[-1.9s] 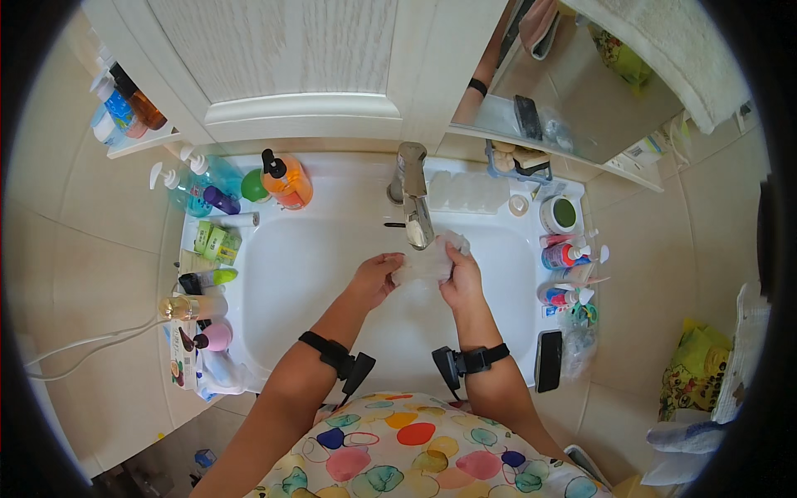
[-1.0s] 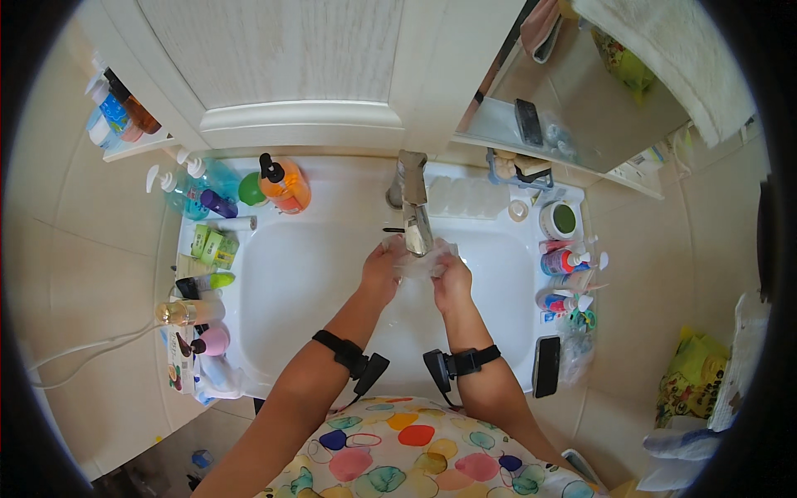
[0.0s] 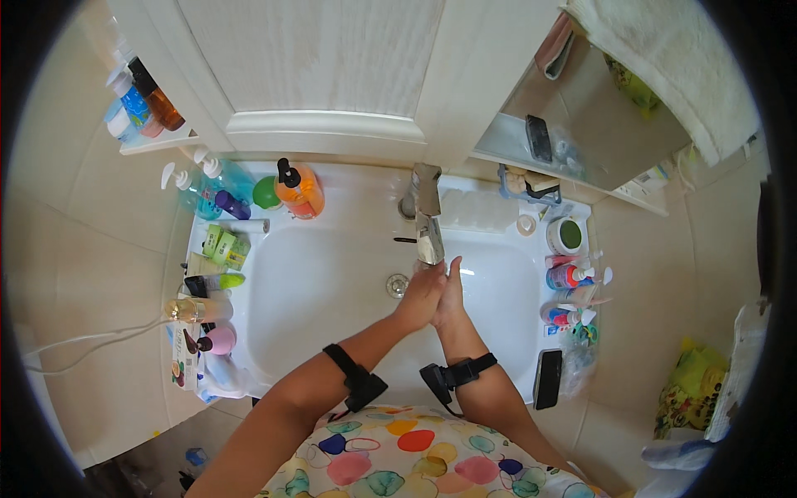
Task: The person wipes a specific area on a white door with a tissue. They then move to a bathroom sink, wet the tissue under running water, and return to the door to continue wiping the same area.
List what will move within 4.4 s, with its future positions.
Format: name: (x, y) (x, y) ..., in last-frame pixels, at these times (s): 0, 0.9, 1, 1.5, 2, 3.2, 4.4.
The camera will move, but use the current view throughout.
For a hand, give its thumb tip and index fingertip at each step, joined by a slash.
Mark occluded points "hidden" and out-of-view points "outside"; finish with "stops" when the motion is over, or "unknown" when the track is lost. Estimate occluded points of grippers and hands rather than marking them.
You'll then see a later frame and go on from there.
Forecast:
left hand: (439, 281)/(436, 264) (385, 253)/(396, 248) (402, 255)/(416, 249) (419, 260)/(414, 247) (420, 263)/(419, 248) (397, 257)/(403, 255) (396, 254)/(400, 245)
right hand: (462, 257)/(421, 255) (436, 260)/(425, 247) (424, 263)/(418, 247) (440, 257)/(401, 249) (441, 257)/(405, 252) (448, 264)/(448, 261) (444, 261)/(440, 256)

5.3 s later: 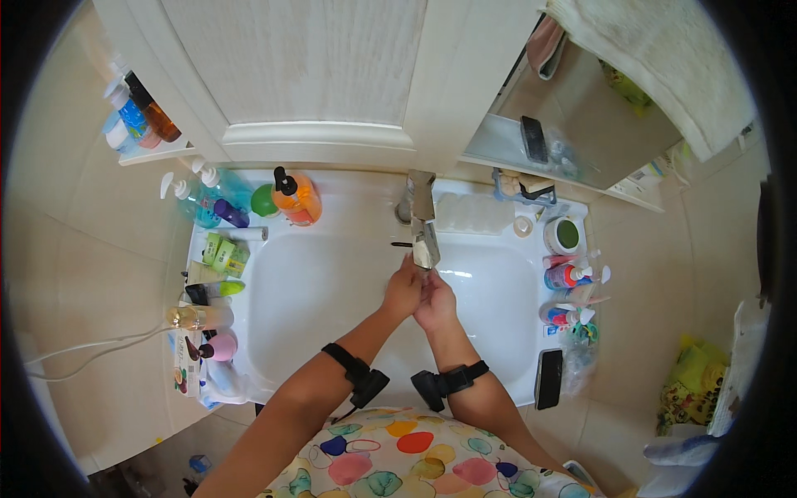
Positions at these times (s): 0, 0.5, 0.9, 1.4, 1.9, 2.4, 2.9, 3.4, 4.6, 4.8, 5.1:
white tissue: (425, 279) (418, 273) (430, 279) (431, 280) (430, 278) (429, 275) (419, 270) (402, 294) (408, 315) (411, 326) (349, 368)
left hand: (416, 273)/(422, 263) (373, 253)/(382, 247) (419, 272)/(423, 259) (427, 281)/(425, 264) (442, 283)/(440, 265) (424, 255)/(432, 252) (420, 264)/(424, 264) (397, 274)/(397, 300) (383, 368)/(382, 347) (386, 360)/(381, 334) (359, 377)/(347, 361)
right hand: (428, 271)/(422, 262) (449, 270)/(451, 266) (434, 263)/(413, 259) (441, 265)/(429, 256) (446, 256)/(412, 257) (447, 250)/(448, 246) (434, 221)/(459, 217) (445, 296)/(444, 298) (411, 306)/(405, 308) (401, 319)/(398, 320) (401, 336)/(403, 320)

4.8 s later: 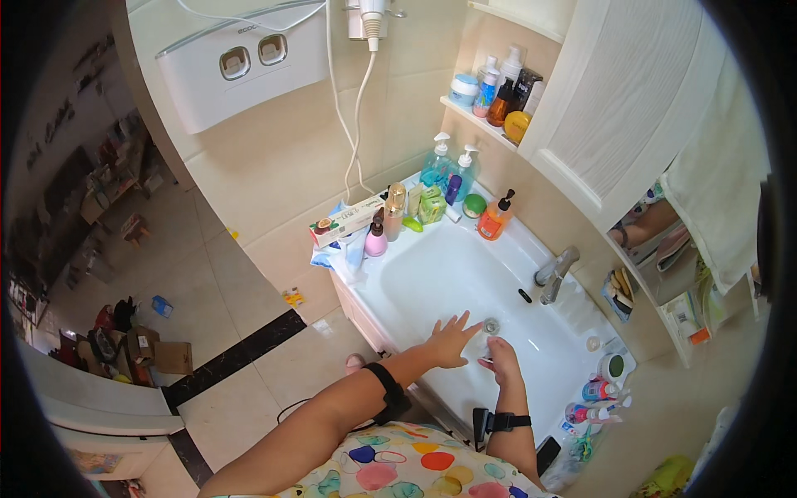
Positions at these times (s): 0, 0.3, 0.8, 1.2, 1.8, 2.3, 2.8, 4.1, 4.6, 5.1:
white tissue: (487, 350) (447, 327) (305, 318) (173, 355) (130, 408) (123, 413) (122, 440) (98, 445) (89, 430) (84, 426)
left hand: (463, 351)/(479, 329) (447, 339)/(450, 322) (309, 328)/(307, 312) (176, 359)/(168, 354) (118, 411)/(122, 418) (119, 417)/(122, 421) (111, 438)/(114, 435) (97, 445)/(98, 448) (91, 430)/(91, 432) (91, 430)/(84, 426)
right hand: (488, 338)/(481, 340) (476, 350)/(484, 344) (383, 331)/(393, 295) (182, 358)/(182, 353) (141, 395)/(142, 394) (114, 406)/(115, 409) (110, 421)/(121, 432) (100, 448)/(99, 446) (84, 424)/(87, 429) (84, 423)/(83, 425)

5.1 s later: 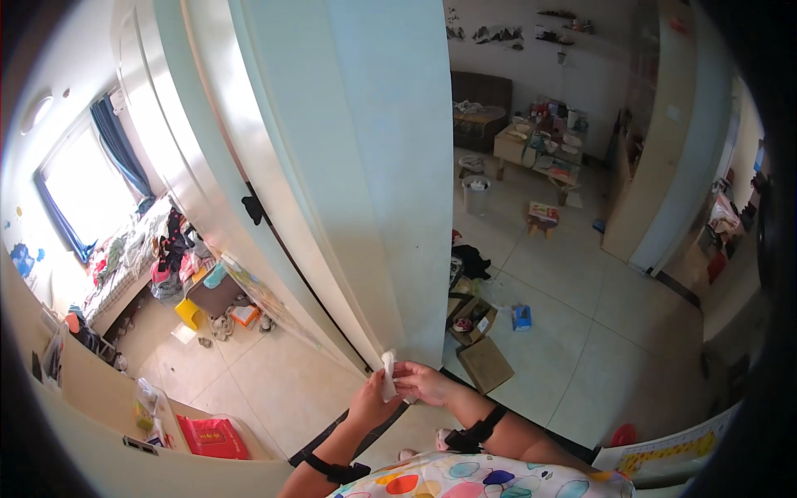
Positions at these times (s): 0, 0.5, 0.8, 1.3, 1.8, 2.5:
white tissue: (389, 375) (402, 365) (432, 350) (473, 310) (469, 217) (382, 164)
left hand: (397, 394)/(385, 371) (407, 390)/(406, 375) (436, 378)/(440, 355) (479, 304)/(481, 299) (444, 263)/(445, 237) (421, 265)/(418, 229)
right hand: (398, 377)/(386, 370) (407, 360)/(395, 363) (438, 339)/(426, 338) (471, 288)/(453, 295) (457, 214)/(456, 213) (390, 175)/(369, 143)

